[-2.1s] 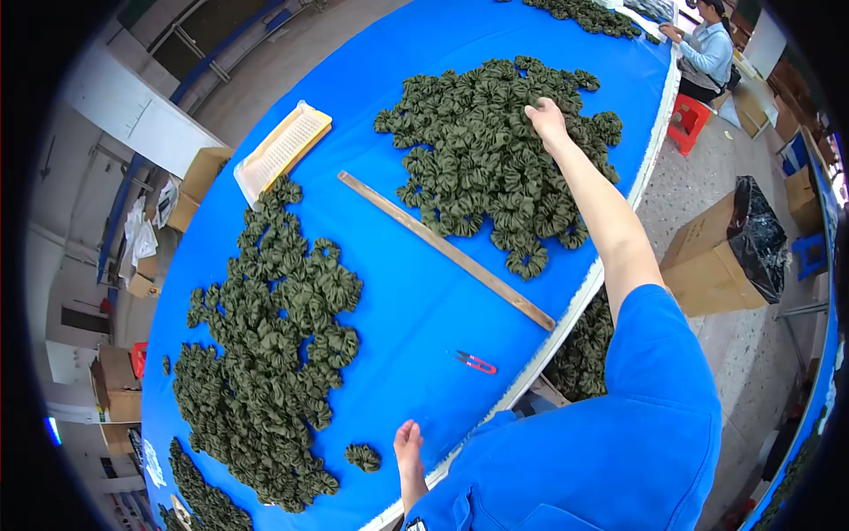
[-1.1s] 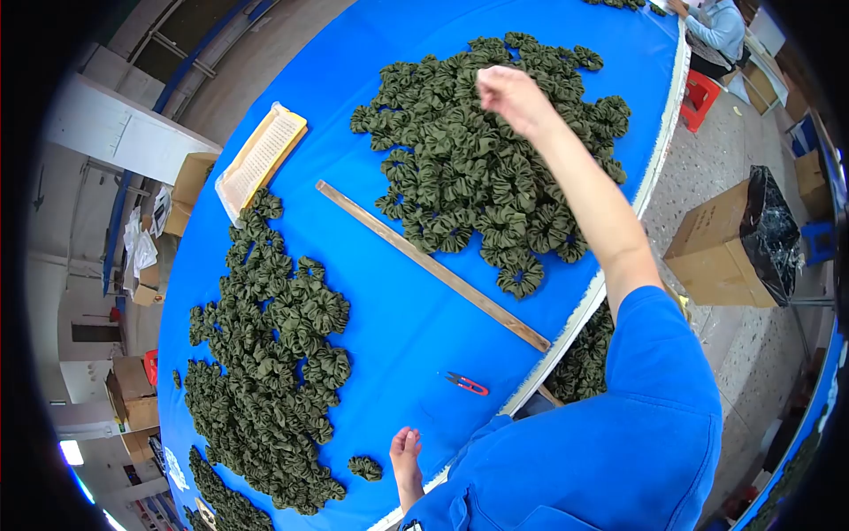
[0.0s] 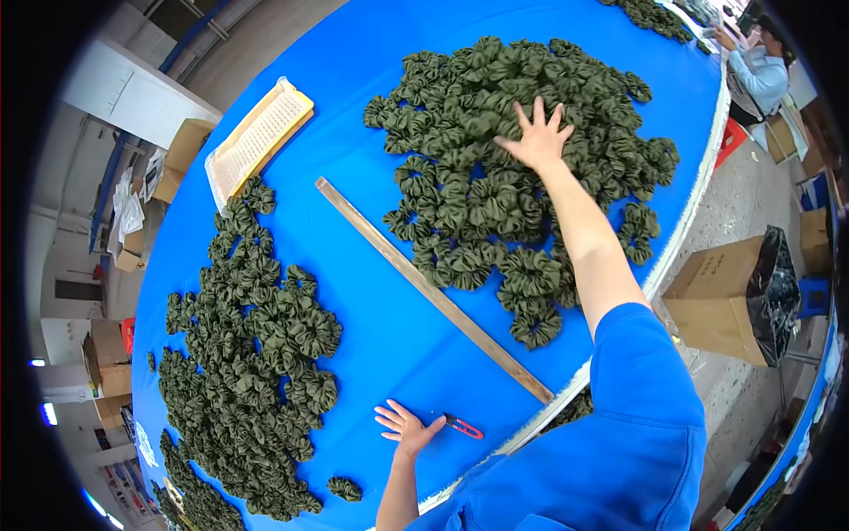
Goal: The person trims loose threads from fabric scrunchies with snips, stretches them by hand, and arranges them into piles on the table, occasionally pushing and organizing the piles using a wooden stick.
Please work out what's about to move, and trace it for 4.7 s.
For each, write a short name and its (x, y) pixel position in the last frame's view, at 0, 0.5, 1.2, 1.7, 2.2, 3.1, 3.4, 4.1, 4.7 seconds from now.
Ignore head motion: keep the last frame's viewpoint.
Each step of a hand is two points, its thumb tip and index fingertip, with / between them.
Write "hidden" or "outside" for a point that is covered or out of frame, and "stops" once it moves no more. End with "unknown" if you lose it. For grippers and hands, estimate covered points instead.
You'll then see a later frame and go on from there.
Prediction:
green fabric scrunchie: (345, 489) (345, 489) (345, 489) (345, 481) (344, 523) outside outside hidden hidden
green fabric scrunchie: hidden hidden hidden hidden hidden hidden hidden (260, 441) outside
left hand: (445, 416)/(388, 403) (443, 419)/(391, 407) (407, 452)/(395, 441) (345, 490)/(340, 490) outside outside outside (281, 453)/(272, 449) outside
right hand: (499, 141)/(519, 107) (502, 124)/(518, 104) (519, 275)/(525, 253) (461, 445)/(459, 436) outside/(333, 522) outside outside (401, 443)/(400, 428) outside

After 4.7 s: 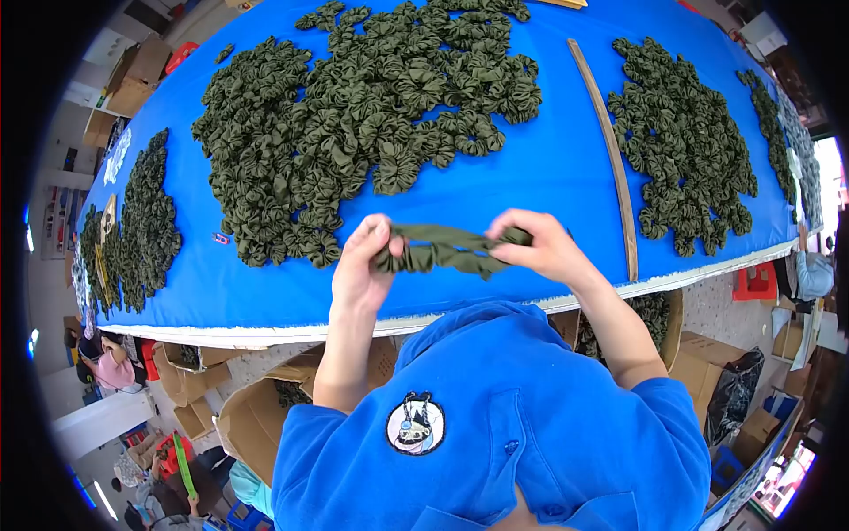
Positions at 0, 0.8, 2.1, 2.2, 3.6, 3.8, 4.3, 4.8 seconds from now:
green fabric scrunchie: (448, 250) (535, 179) hidden hidden hidden hidden hidden hidden
green fabric scrunchie: (395, 173) (395, 173) (455, 185) (459, 192) hidden hidden hidden hidden
green fabric scrunchie: hidden hidden (390, 174) (390, 174) (455, 227) (447, 258) (465, 197) (548, 204)
left hand: (407, 230)/(412, 224) (453, 198)/(444, 192) (430, 203)/(452, 201) (430, 202)/(453, 206) (461, 229)/(450, 215) (430, 238)/(431, 228) (432, 196)/(447, 192) (443, 198)/(439, 196)
right hand: (493, 251)/(487, 237) (559, 172)/(556, 172) (450, 234)/(455, 195) (456, 230)/(457, 200) (458, 227)/(450, 202) (470, 258)/(451, 224) (471, 220)/(465, 201) (557, 207)/(553, 185)

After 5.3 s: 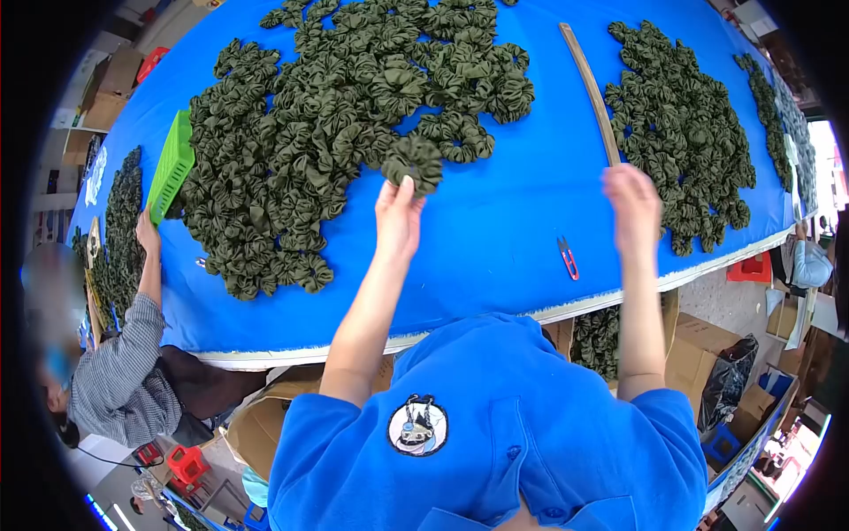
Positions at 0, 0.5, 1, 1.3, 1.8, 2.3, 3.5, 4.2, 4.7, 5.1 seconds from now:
green fabric scrunchie: (413, 163) (448, 321) (443, 240) (467, 261) (588, 202) hidden hidden hidden hidden hidden
green fabric scrunchie: hidden hidden hidden (374, 152) (374, 152) (413, 181) (446, 321) hidden hidden hidden
green fabric scrunchie: hidden hidden hidden hidden hidden hidden (458, 184) (462, 137) (494, 270) (488, 353)
left hand: (407, 180)/(409, 169) (443, 311)/(445, 279) (417, 267)/(415, 250) (423, 273)/(425, 255) (376, 181)/(362, 169) (397, 198)/(399, 184) (370, 288)/(403, 270) (445, 131)/(435, 121) (482, 282)/(491, 250) (445, 332)/(455, 309)
right hand: (614, 178)/(617, 165) (458, 318)/(437, 302) (485, 271)/(485, 229) (471, 273)/(471, 257) (601, 203)/(601, 198) (544, 204)/(538, 184) (493, 331)/(481, 312) (633, 205)/(634, 196) (481, 263)/(478, 249) (501, 333)/(495, 322)

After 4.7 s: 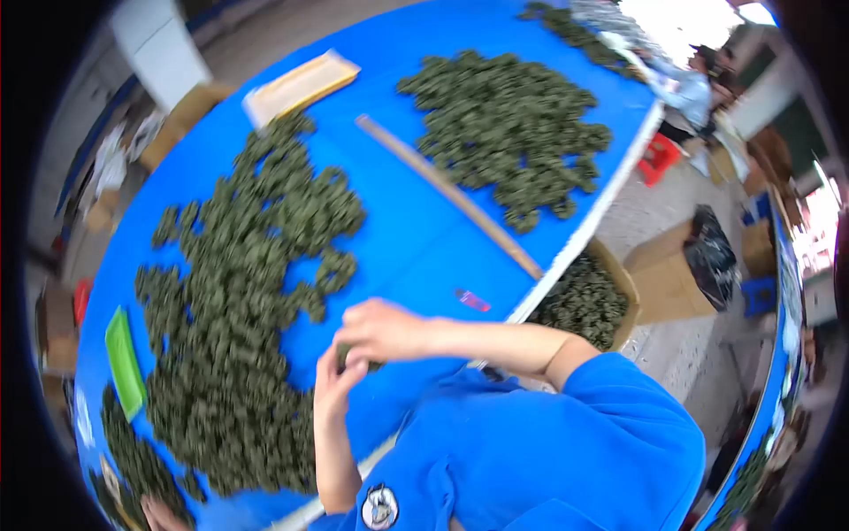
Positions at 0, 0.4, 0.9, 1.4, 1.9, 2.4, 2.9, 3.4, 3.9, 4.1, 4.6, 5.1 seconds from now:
green fabric scrunchie: (353, 356) (378, 412) (375, 349) (391, 318) hidden hidden hidden hidden hidden hidden hidden hidden
green fabric scrunchie: hidden hidden hidden hidden (328, 280) (366, 340) (376, 410) (376, 364) hidden hidden hidden hidden
green fabric scrunchie: hidden hidden hidden hidden (346, 264) (346, 264) (346, 264) (346, 264) (353, 259) (362, 262) (342, 405) (340, 340)
left hand: (366, 367)/(362, 342) (352, 414)/(352, 396) (356, 369)/(370, 355) (356, 353)/(357, 339) (338, 289)/(328, 280) (360, 356)/(359, 339) (325, 416)/(324, 392) (339, 373)/(347, 354) (358, 263)/(349, 275) (360, 269)/(353, 273) (324, 410)/(316, 395) (336, 362)/(326, 352)
right hand: (353, 356)/(347, 348) (399, 394)/(388, 389) (388, 358)/(376, 343) (406, 306)/(402, 291) (460, 224)/(462, 215) (370, 330)/(357, 314) (397, 383)/(379, 371) (376, 347)/(370, 341) (517, 166)/(512, 163) (457, 226)/(455, 215) (369, 386)/(352, 375) (362, 365)/(353, 349)

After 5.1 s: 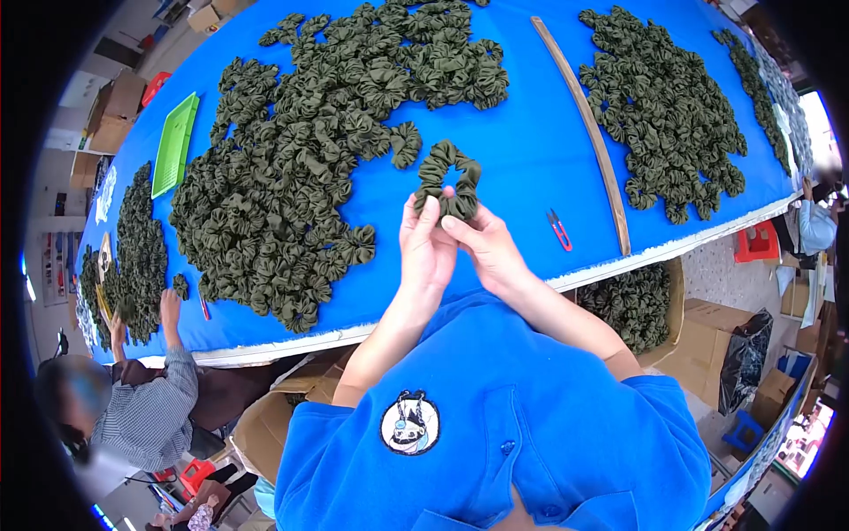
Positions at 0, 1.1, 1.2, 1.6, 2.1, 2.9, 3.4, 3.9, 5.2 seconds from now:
green fabric scrunchie: (405, 143) (452, 175) (452, 198) (380, 214) (431, 195) (616, 141) hidden hidden hidden
green fabric scrunchie: hidden hidden hidden hidden hidden (366, 136) (393, 155) (451, 264) (685, 109)
left hand: (426, 202)/(418, 187) (441, 180)/(444, 167) (445, 197)/(448, 181) (335, 204)/(351, 188) (405, 209)/(419, 188) (387, 154)/(365, 151) (377, 161)/(385, 152) (434, 259)/(435, 242) (388, 145)/(371, 140)
right hand: (452, 220)/(448, 200) (497, 161)/(496, 135) (459, 185)/(450, 155) (490, 206)/(484, 193) (460, 207)/(456, 217) (612, 148)/(610, 135) (566, 169)/(566, 159) (468, 260)/(458, 248) (686, 111)/(692, 116)

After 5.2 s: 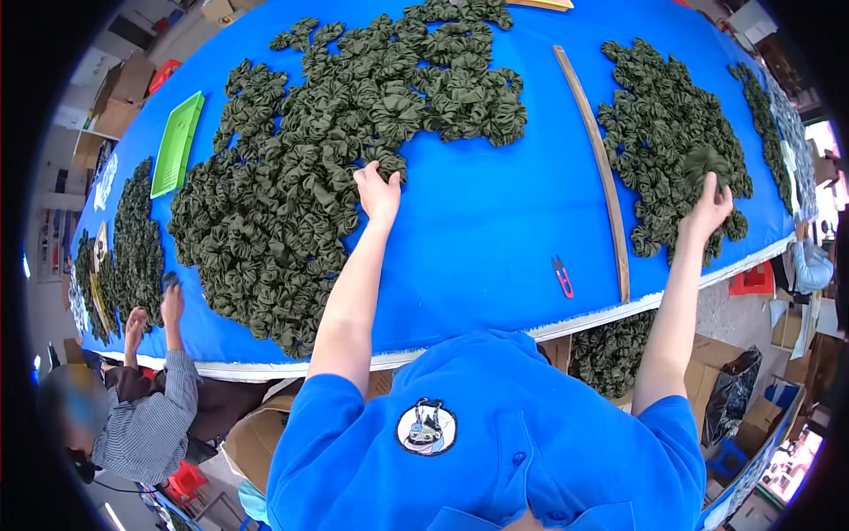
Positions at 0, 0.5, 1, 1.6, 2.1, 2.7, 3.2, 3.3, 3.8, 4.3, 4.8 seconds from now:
green fabric scrunchie: (386, 166) (435, 240) (438, 324) (433, 258) (571, 200) hidden hidden hidden hidden hidden hidden
green fabric scrunchie: hidden (395, 181) (395, 181) (395, 181) (395, 181) (449, 227) (393, 246) (416, 243) (490, 278) (587, 271) hidden
left hand: (398, 179)/(381, 171) (417, 261)/(426, 239) (424, 321)/(430, 297) (400, 267)/(413, 245) (416, 205)/(414, 188) (444, 229)/(436, 215) (365, 263)/(374, 246) (383, 254)/(388, 235) (460, 282)/(467, 273) (503, 300)/(497, 277) (458, 308)/(456, 301)
right hand: (706, 178)/(710, 179) (484, 233)/(480, 211) (459, 315)/(455, 306) (443, 283)/(440, 268) (577, 204)/(577, 193) (487, 223)/(485, 206) (479, 274)/(481, 267) (479, 262)/(479, 249) (508, 279)/(499, 272) (592, 261)/(590, 250) (588, 282)/(601, 274)

